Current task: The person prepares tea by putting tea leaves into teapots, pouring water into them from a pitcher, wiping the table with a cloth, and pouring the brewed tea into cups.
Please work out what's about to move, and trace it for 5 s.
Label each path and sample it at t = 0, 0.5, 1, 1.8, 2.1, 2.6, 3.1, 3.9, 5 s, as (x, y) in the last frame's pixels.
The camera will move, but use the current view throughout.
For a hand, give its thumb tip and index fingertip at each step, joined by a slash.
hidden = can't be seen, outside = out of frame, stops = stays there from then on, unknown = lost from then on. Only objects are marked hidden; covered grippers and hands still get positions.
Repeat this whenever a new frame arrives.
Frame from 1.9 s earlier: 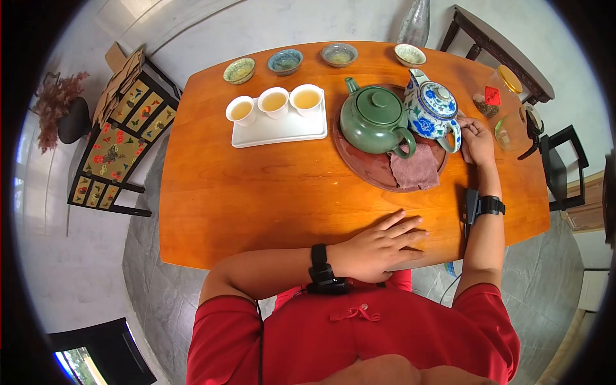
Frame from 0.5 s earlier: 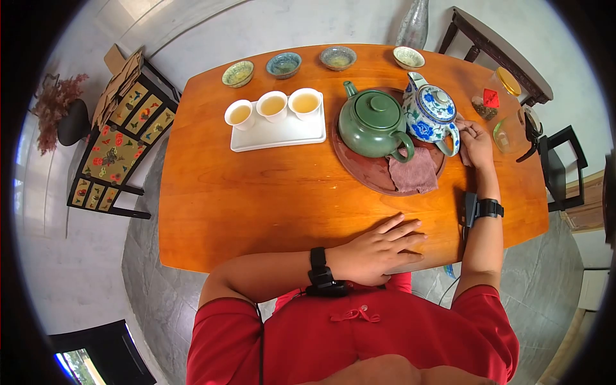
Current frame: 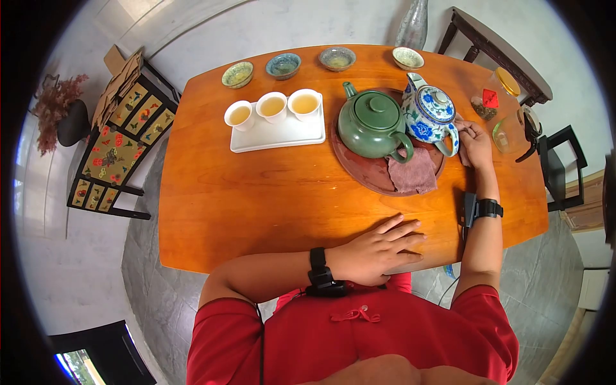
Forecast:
light brown cloth: (464, 139) (463, 138) (461, 138) (461, 134) (461, 134) (460, 134) (460, 133) (453, 98) (436, 57)
right hand: (461, 129)/(457, 125) (460, 131)/(456, 125) (460, 131)/(456, 125) (461, 132)/(458, 129) (461, 130)/(458, 128) (461, 131)/(458, 128) (461, 129)/(457, 126) (447, 115)/(453, 99) (434, 65)/(438, 56)

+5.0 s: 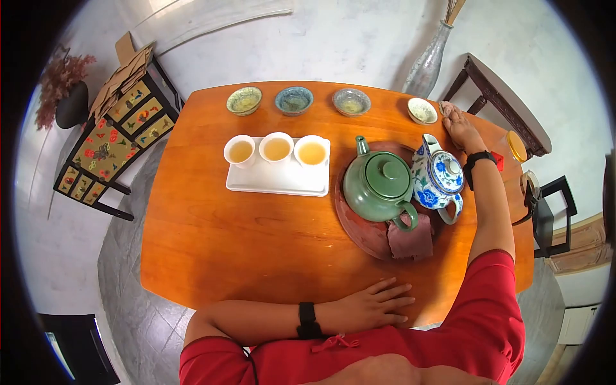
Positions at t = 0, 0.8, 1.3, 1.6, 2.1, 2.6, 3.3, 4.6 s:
light brown cloth: (448, 111) (428, 126) (411, 140) (425, 185) (441, 270) (489, 243) (450, 278) (482, 241)
left hand: (385, 323)/(405, 318) (370, 333)/(402, 321) (370, 334)/(401, 322) (370, 335)/(403, 325) (370, 334)/(402, 326) (374, 337)/(407, 326) (372, 334)/(405, 325) (366, 331)/(400, 318)
right hand: (445, 118)/(450, 109) (441, 188)/(446, 160) (435, 184)/(434, 156) (450, 196)/(451, 172) (441, 294)/(446, 270) (486, 263)/(493, 244) (453, 299)/(457, 284) (405, 214)/(400, 225)

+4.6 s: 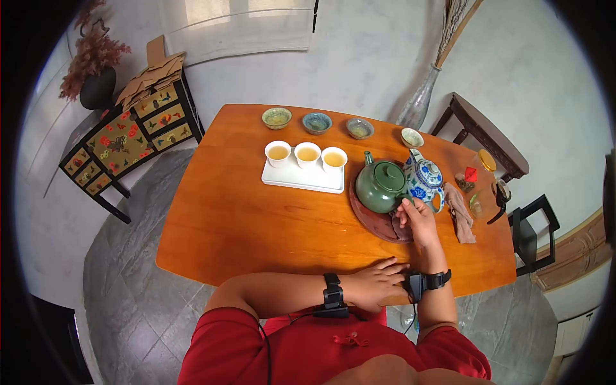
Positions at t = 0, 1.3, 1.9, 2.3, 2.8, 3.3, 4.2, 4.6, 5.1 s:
blue and white floral teapot: (423, 179) (424, 180) (425, 182) (432, 180) (453, 131) (443, 142) (433, 151) stops
right hand: (404, 199)/(400, 209) (436, 192)/(436, 198) (431, 191)/(429, 199) (443, 189)/(438, 190) (468, 138)/(461, 146) (454, 141)/(453, 148) (439, 146)/(443, 157) stops

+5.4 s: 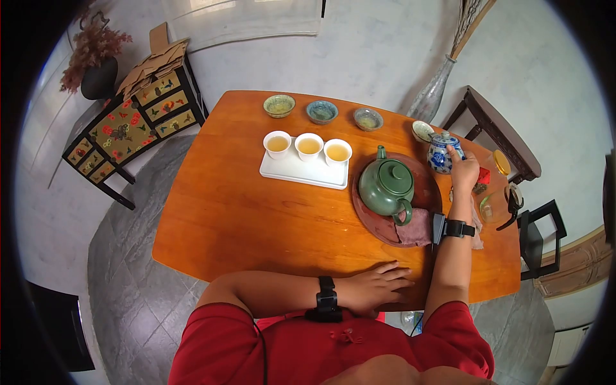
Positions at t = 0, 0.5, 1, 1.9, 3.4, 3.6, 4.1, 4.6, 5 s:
blue and white floral teapot: (444, 153) (443, 153) (443, 153) (428, 127) (387, 105) (370, 103) (360, 111) (357, 92) (329, 81)
right hand: (449, 146)/(457, 157) (450, 146)/(458, 154) (448, 146)/(457, 154) (444, 127)/(446, 136) (406, 98)/(410, 108) (387, 92)/(393, 101) (369, 97)/(380, 106) (375, 77)/(381, 90) (338, 64)/(349, 77)

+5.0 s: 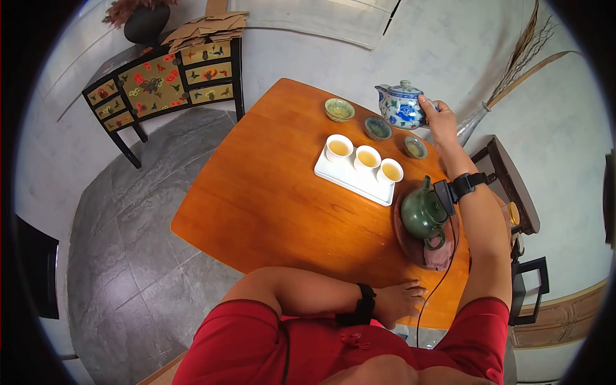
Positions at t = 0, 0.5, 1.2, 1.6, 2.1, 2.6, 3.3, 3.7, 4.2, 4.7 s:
blue and white floral teapot: (403, 106) (373, 110) (398, 90) (501, 173) (466, 225) (461, 222) stops
left hand: (391, 322)/(416, 317) (391, 328)/(417, 318) (391, 327)/(416, 319) (395, 323)/(422, 319) (397, 324)/(423, 320) (398, 325)/(424, 320) outside/(454, 384) outside outside outside
right hand: (420, 95)/(423, 109) (380, 96)/(393, 100) (421, 88)/(420, 101) (522, 184)/(513, 187) (477, 231)/(472, 236) (469, 233)/(461, 239) (473, 235)/(460, 242) stops

